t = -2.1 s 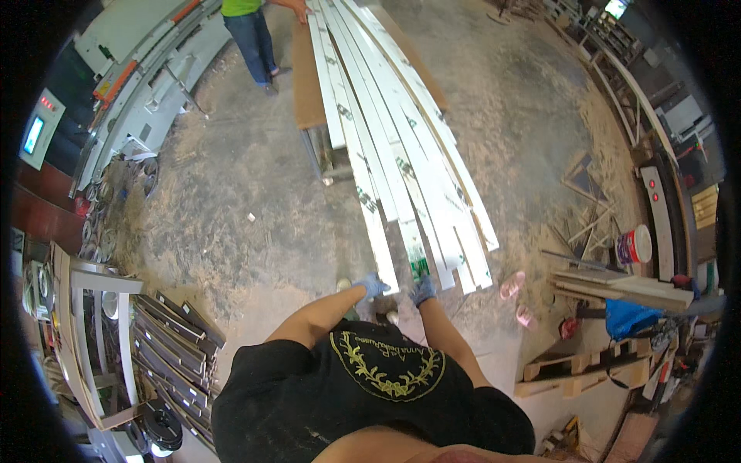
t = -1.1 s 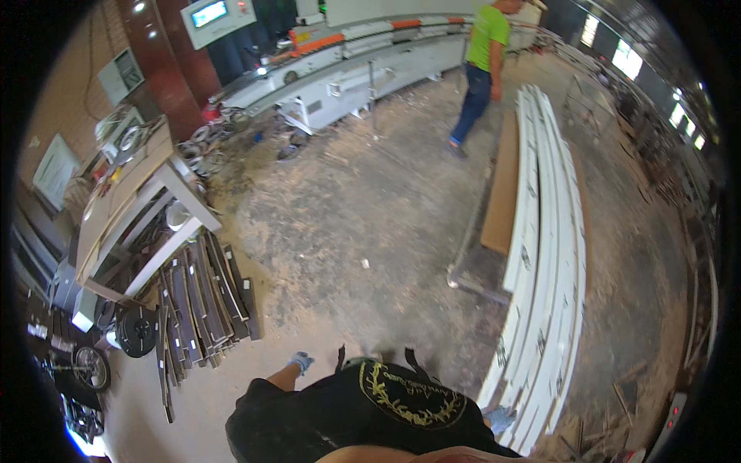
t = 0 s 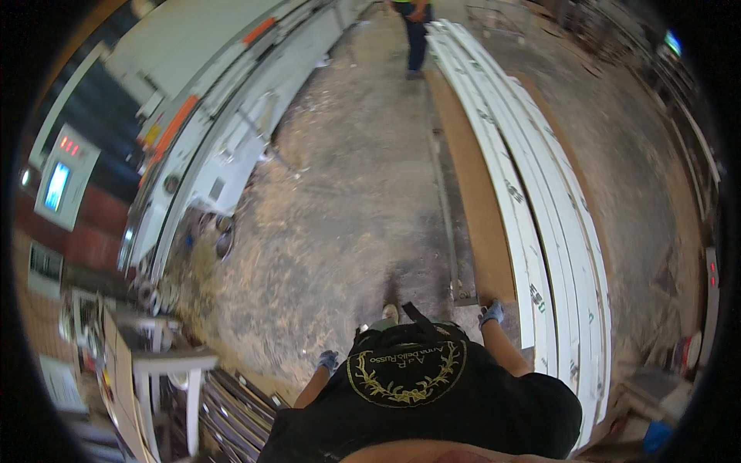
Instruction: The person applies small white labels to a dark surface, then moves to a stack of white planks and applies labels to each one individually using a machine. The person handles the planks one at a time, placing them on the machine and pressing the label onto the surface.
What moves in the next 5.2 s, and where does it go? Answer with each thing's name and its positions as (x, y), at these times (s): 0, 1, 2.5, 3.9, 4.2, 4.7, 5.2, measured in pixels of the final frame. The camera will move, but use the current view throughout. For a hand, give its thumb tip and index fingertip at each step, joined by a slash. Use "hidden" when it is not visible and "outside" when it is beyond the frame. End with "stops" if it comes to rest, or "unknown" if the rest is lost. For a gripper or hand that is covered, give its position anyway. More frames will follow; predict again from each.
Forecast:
cart with brown board top: (498, 214) (490, 202) (519, 193) (483, 176) (479, 199) (416, 319) (463, 346)
stack of long white planks: (542, 220) (523, 214) (543, 205) (499, 199) (488, 205) (420, 307) (460, 333)
shorter white plank with logos: (565, 174) (569, 210) (591, 203) (568, 235) (562, 250) (509, 319) (518, 317)
left hand: (339, 350)/(336, 349) (426, 179)/(427, 188) (436, 136)/(454, 151) (399, 217)/(422, 222) (380, 239)/(405, 247) (336, 320)/(357, 319) (344, 325)/(352, 323)
right hand: (494, 298)/(494, 301) (461, 392)/(454, 395) (491, 355)/(493, 342) (481, 408)/(480, 391) (465, 436)/(461, 420) (436, 457)/(432, 443) (456, 460)/(445, 449)

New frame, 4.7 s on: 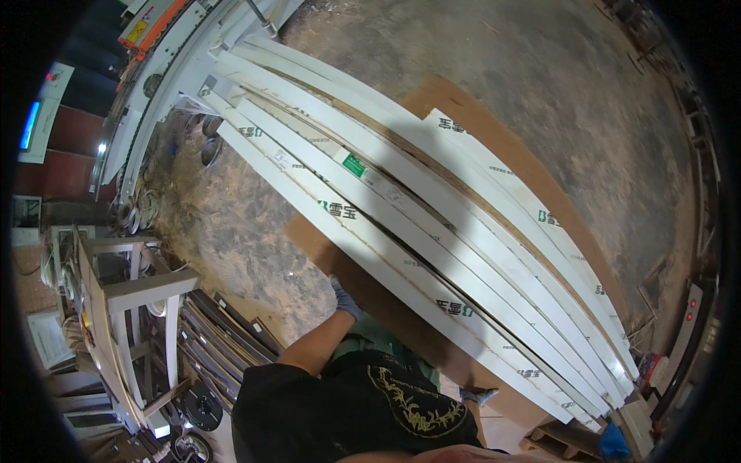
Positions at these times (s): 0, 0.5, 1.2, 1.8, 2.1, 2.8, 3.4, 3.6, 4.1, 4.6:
cart with brown board top: (440, 249) (474, 256) (474, 286) (414, 280) (369, 256) (391, 170) (420, 163) (414, 154) (404, 150) (381, 164)
stack of long white planks: (434, 226) (466, 238) (470, 260) (395, 232) (344, 212) (350, 168) (400, 155) (392, 141) (362, 156) (349, 155)
shorter white plank with logos: (533, 205) (537, 200) (543, 218) (466, 187) (414, 161) (436, 93) (459, 84) (461, 83) (458, 89) (442, 92)
left hand: (333, 274)/(356, 262) (345, 273)/(352, 266) (357, 299)/(354, 306) (329, 292)/(319, 293) (294, 278)/(284, 270) (229, 199)/(238, 207) (239, 179)/(255, 182) (238, 162)/(255, 164) (237, 176)/(251, 179) (232, 173)/(244, 176)
right hand: (499, 383)/(489, 367) (519, 378)/(504, 368) (538, 363)/(526, 359) (492, 364)/(495, 361) (405, 319)/(435, 308) (452, 275)/(447, 255) (467, 256)/(462, 245) (458, 252)/(453, 241) (460, 259)/(453, 246) (438, 275)/(433, 253)

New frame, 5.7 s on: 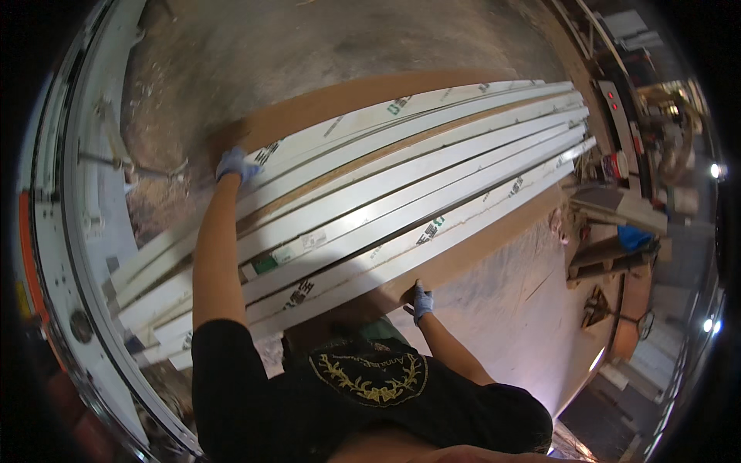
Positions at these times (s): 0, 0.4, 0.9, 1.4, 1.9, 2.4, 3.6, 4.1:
cart with brown board top: (382, 203) (415, 192) (431, 192) (404, 225) stops
stack of long white planks: (359, 208) (399, 198) (422, 194) (337, 239) stops
shorter white plank with logos: (382, 113) (431, 105) (478, 113) (360, 245) (114, 129) (117, 87) (137, 31) (170, 13)
left hand: (256, 170)/(239, 156) (283, 164)/(268, 136) (314, 172)/(296, 146) (123, 257)/(139, 236) (52, 112)/(55, 111) unknown
right hand: (418, 279)/(420, 285) (444, 285)/(444, 293) (459, 287)/(457, 295) (466, 267)/(450, 251) (217, 157)/(216, 136) (209, 135)/(209, 128) (204, 31)/(200, 31) (231, 5)/(230, 6)

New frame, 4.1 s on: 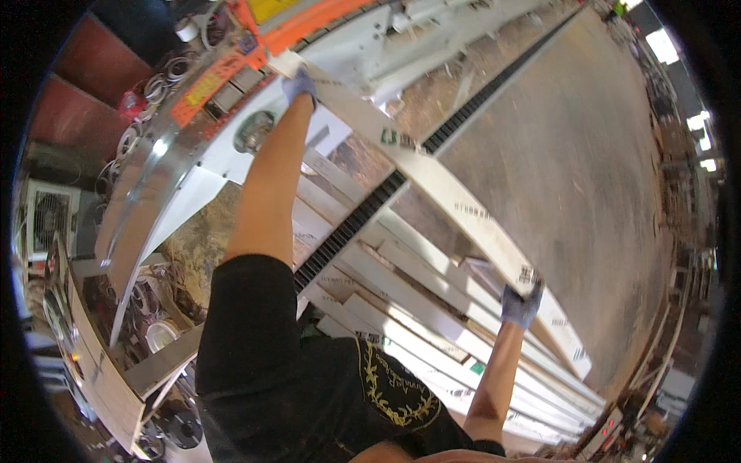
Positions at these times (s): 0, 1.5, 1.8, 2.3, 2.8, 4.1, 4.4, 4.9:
shorter white plank with logos: (423, 166) (596, 54) stops
pair of plain white planks: hidden (522, 400) (526, 407) (465, 388) (459, 386) (304, 404) (314, 401) (311, 368)
left hand: (301, 66)/(295, 74) (418, 357)/(411, 353) (415, 357)/(414, 350) (393, 346)/(387, 330) (400, 349)/(393, 336) (185, 310)/(180, 294) (168, 281)/(170, 272) (191, 232)/(191, 221)
right hand: (544, 279)/(538, 270) (469, 397)/(477, 381) (480, 407)/(489, 391) (453, 386)/(462, 374) (453, 395)/(465, 380) (339, 429)/(352, 409) (369, 447)/(379, 416) (393, 443)/(397, 417)

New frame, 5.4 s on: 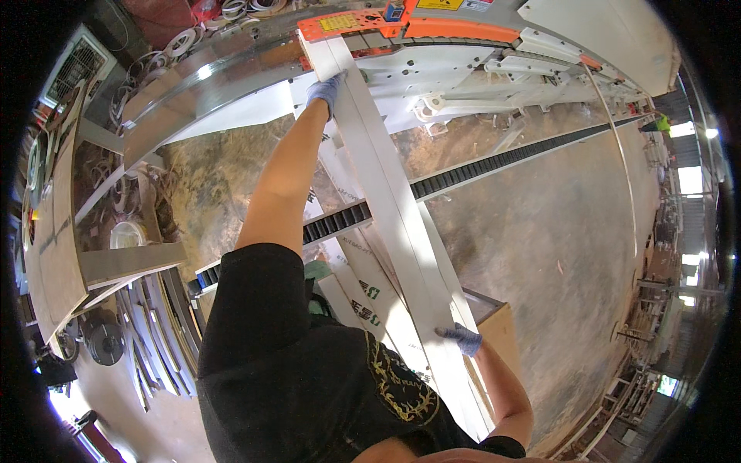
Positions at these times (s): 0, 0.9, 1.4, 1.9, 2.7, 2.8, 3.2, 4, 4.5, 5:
pair of plain white planks: (405, 237) (431, 211) (447, 191) (466, 181) (483, 177) (484, 177) (493, 176) (622, 201) stops
left hand: (343, 73)/(337, 79) (370, 62)/(368, 68) (385, 57)/(382, 63) (406, 50)/(403, 56) (417, 50)/(411, 54) (417, 50)/(410, 56) (431, 49)/(420, 55) (502, 115)/(498, 115) (418, 270)/(412, 254) (433, 312)/(433, 313)
right hand: (438, 332)/(432, 323) (464, 295)/(456, 292) (480, 275)/(474, 274) (496, 264)/(489, 263) (512, 263)/(505, 262) (515, 260)/(508, 260) (519, 258)/(513, 255) (555, 252)/(565, 250) (469, 339)/(482, 325) (471, 401)/(481, 391)

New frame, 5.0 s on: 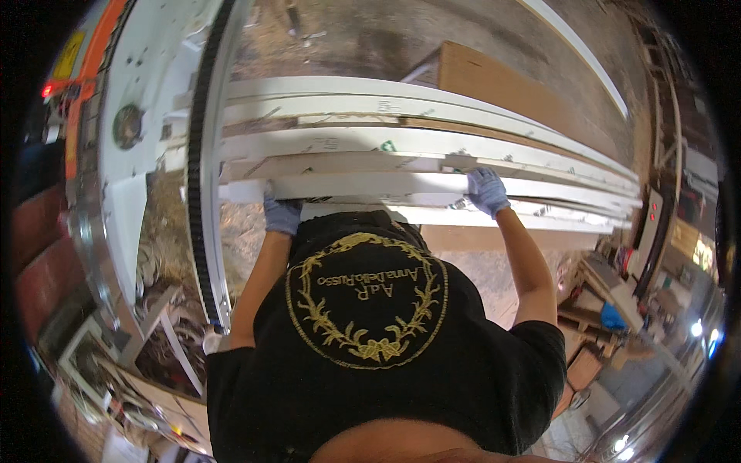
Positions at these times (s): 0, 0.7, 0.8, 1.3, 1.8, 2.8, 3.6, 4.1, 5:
white plank with green sticker and logos: (423, 146) (469, 139) (493, 147) (528, 151) (235, 152) (178, 58) outside outside outside
long white plank: hidden hidden hidden hidden hidden hidden (377, 91) (377, 91) (445, 113)
left hand: (269, 178)/(283, 173) (352, 158)/(349, 142) (388, 147)/(382, 132) (152, 172)/(170, 155) (79, 175)/(86, 171) (71, 98)/(77, 103) (99, 35)/(105, 44) (193, 160)/(189, 151) (274, 124)/(278, 121)
right hand: (467, 197)/(468, 173) (465, 127)/(464, 122) (463, 132)/(457, 124) (546, 174)/(553, 145) (451, 188)/(456, 154) (310, 61)/(310, 33) outside (335, 96)/(325, 73) (493, 136)/(490, 123)

